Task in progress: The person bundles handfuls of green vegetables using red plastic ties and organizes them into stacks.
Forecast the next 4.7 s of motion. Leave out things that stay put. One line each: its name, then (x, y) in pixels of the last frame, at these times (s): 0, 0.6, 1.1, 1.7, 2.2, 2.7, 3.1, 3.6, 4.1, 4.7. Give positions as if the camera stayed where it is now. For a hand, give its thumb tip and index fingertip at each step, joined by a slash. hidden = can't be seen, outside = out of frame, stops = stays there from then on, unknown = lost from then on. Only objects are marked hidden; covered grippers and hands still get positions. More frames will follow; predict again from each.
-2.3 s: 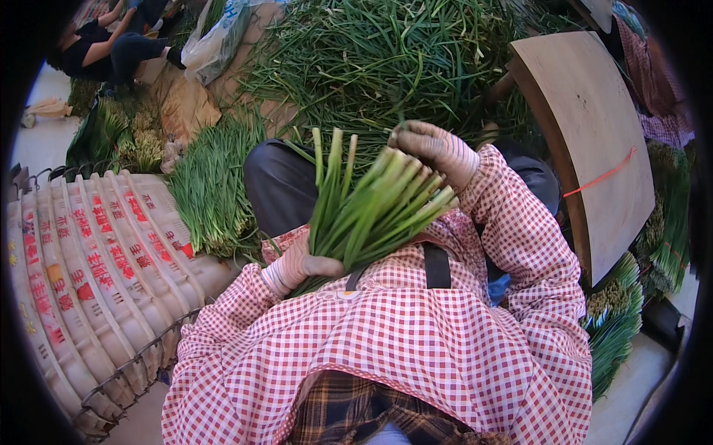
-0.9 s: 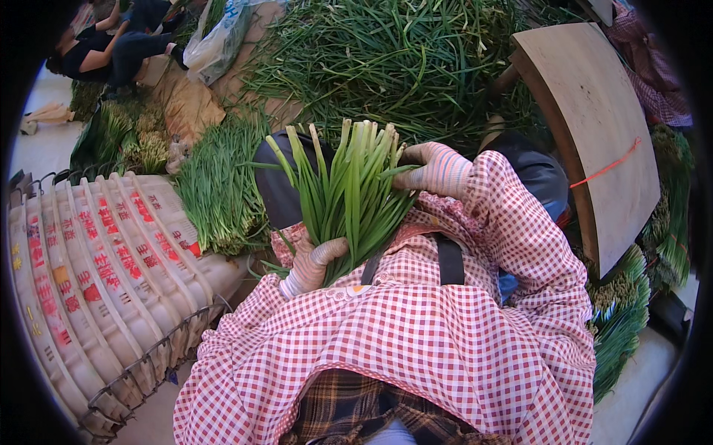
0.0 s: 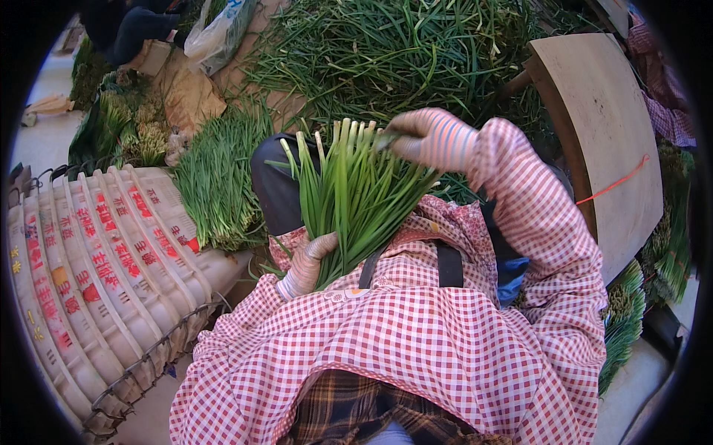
bunch of green chives: (351, 202) (354, 204) (353, 203) (359, 207) (356, 212) (332, 205) (331, 205) (341, 203) (331, 207) (330, 206)
left hand: (337, 234)/(348, 217) (337, 232)/(349, 215) (335, 232)/(343, 213) (346, 240)/(350, 213) (347, 266)/(345, 219) (314, 262)/(338, 225) (326, 262)/(341, 224) (341, 262)/(344, 218) (328, 261)/(334, 223) (325, 261)/(338, 221)
right hand: (394, 147)/(388, 137) (384, 165)/(380, 156) (384, 157)/(382, 124) (383, 168)/(382, 157) (404, 102)/(407, 97) (450, 124)/(455, 103) (396, 179)/(388, 176) (411, 157)/(411, 160) (475, 65)/(490, 49) (473, 137)/(462, 96)

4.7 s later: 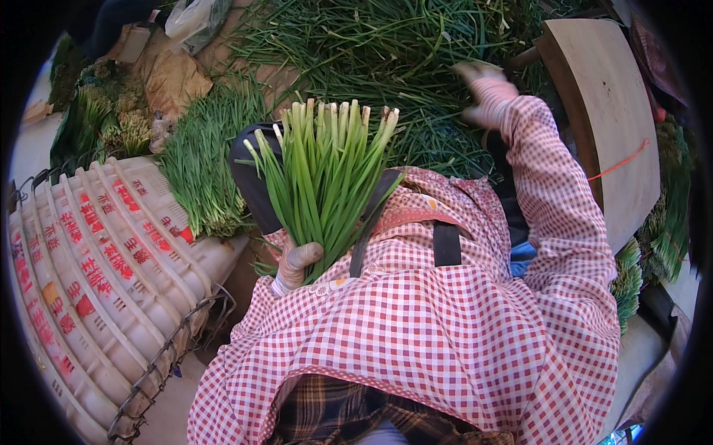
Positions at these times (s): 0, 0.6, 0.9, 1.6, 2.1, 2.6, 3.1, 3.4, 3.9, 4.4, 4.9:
bunch of green chives: (321, 189) (310, 183) (313, 181) (293, 176) (293, 180) (303, 180) (330, 178) (357, 182) (358, 199) (366, 202) (415, 206)
left hand: (319, 249)/(330, 203) (313, 244)/(323, 211) (313, 248)/(316, 222) (300, 235)/(311, 210) (296, 242)/(304, 200) (312, 244)/(306, 191) (342, 254)/(323, 184) (363, 257)/(353, 182) (364, 133)/(370, 123) (369, 113)/(373, 123) (434, 140)/(440, 138)
right hand: (470, 109)/(458, 65) (414, 175)/(394, 159) (464, 141)/(446, 131) (408, 151)/(401, 138) (393, 161)/(392, 155) (373, 125)/(366, 131) (396, 162)/(356, 87) (368, 123)/(362, 73) (384, 112)/(369, 81) (391, 115)/(381, 94) (500, 120)/(497, 95)

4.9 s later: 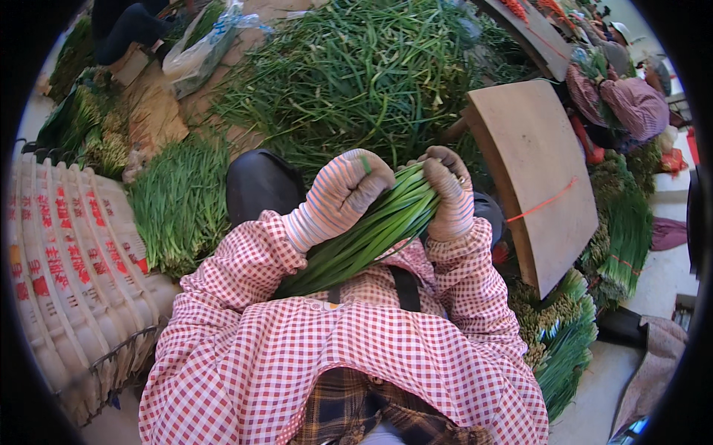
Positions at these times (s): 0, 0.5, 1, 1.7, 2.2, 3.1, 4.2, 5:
bunch of green chives: (370, 231) (472, 103) (357, 54) (292, 86) (304, 67) (246, 86) (246, 105) (278, 98)
left hand: (385, 177)/(389, 178) (307, 188)/(313, 170) (310, 79)/(472, 121) (305, 121)/(336, 91) (349, 105)/(360, 77) (278, 96)/(291, 87) (259, 108)/(272, 72) (303, 105)/(315, 102)
right hand: (431, 166)/(431, 151) (556, 53)/(557, 46) (388, 98)/(373, 74) (316, 266)/(290, 253) (355, 149)/(371, 108) (377, 172)/(369, 156) (339, 181)/(348, 186) (341, 190)/(342, 176)

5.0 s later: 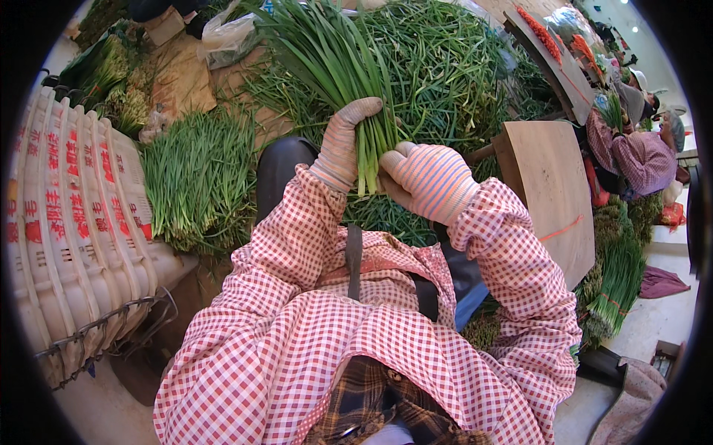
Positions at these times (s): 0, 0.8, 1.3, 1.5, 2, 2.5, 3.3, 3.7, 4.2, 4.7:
bunch of green chives: (348, 87) (362, 69) (391, 62) (415, 101) (430, 120) (430, 124) (453, 212) (595, 160) (564, 210) (559, 185)
left hand: (372, 100)/(381, 100) (391, 82)/(397, 81) (431, 108)/(435, 100) (435, 142)/(441, 127) (456, 184)/(446, 169) (439, 176)/(447, 161) (448, 171)/(463, 169) (564, 77)/(555, 71) (363, 105)/(355, 100) (288, 117)/(278, 107)
right hand: (390, 189)/(393, 176) (409, 209)/(415, 192) (414, 168)/(445, 107) (404, 186)/(430, 149) (426, 195)/(445, 171) (447, 204)/(468, 171) (481, 297)/(494, 255) (588, 235)/(603, 214) (545, 276)/(570, 256) (548, 257)/(566, 251)

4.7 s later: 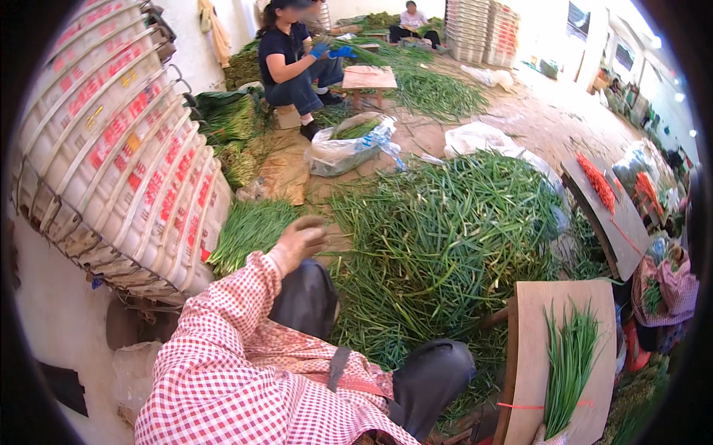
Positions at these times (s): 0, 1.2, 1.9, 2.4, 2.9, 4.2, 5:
bunch of green chives: hidden hidden (242, 249) (248, 244) (249, 248) (290, 222) (359, 217)
left hand: (321, 232)/(321, 223) (221, 281)/(218, 274) (233, 271)/(222, 269) (260, 278)/(256, 271) (254, 274)/(243, 271) (264, 280)/(247, 254) (345, 218)/(364, 229)
right hand: (542, 426)/(568, 421) (295, 260)/(297, 262) (243, 253)/(260, 266) (244, 262)/(263, 267) (252, 259)/(255, 261) (299, 245)/(291, 249) (345, 266)/(367, 234)

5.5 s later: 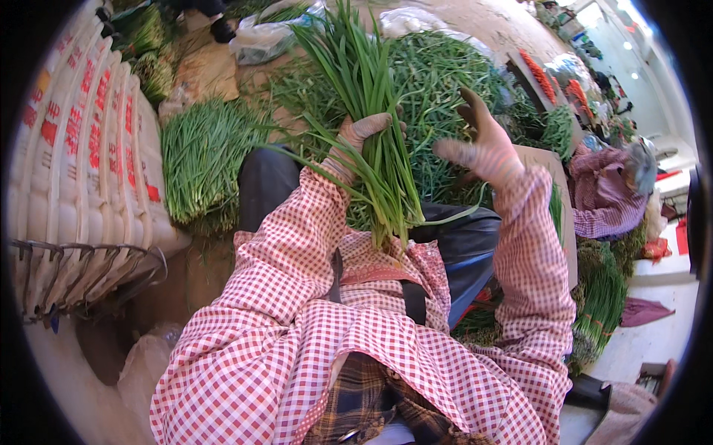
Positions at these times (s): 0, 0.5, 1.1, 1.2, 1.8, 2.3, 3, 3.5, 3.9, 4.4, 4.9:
bunch of green chives: (368, 128) (459, 79) (513, 67) (519, 88) (349, 163) (360, 226) (354, 214) (357, 215) (364, 219) (350, 212) (341, 212)
left hand: (386, 117)/(393, 105) (460, 152)/(442, 97) (390, 115)/(421, 145) (381, 100)/(440, 127) (380, 150)/(388, 146) (329, 279)/(345, 245) (355, 262)/(338, 223) (353, 258)/(339, 228) (351, 267)/(341, 222) (335, 254)/(337, 227) (323, 236)/(325, 225)
right hand: (423, 155)/(452, 93) (448, 63)/(451, 42) (478, 52)/(475, 43) (447, 71)/(452, 56) (374, 213)/(360, 182) (448, 171)/(408, 146) (394, 199)/(399, 175) (378, 205)/(377, 196) (379, 183)/(375, 167) (397, 157)/(388, 165) (431, 155)/(422, 154)

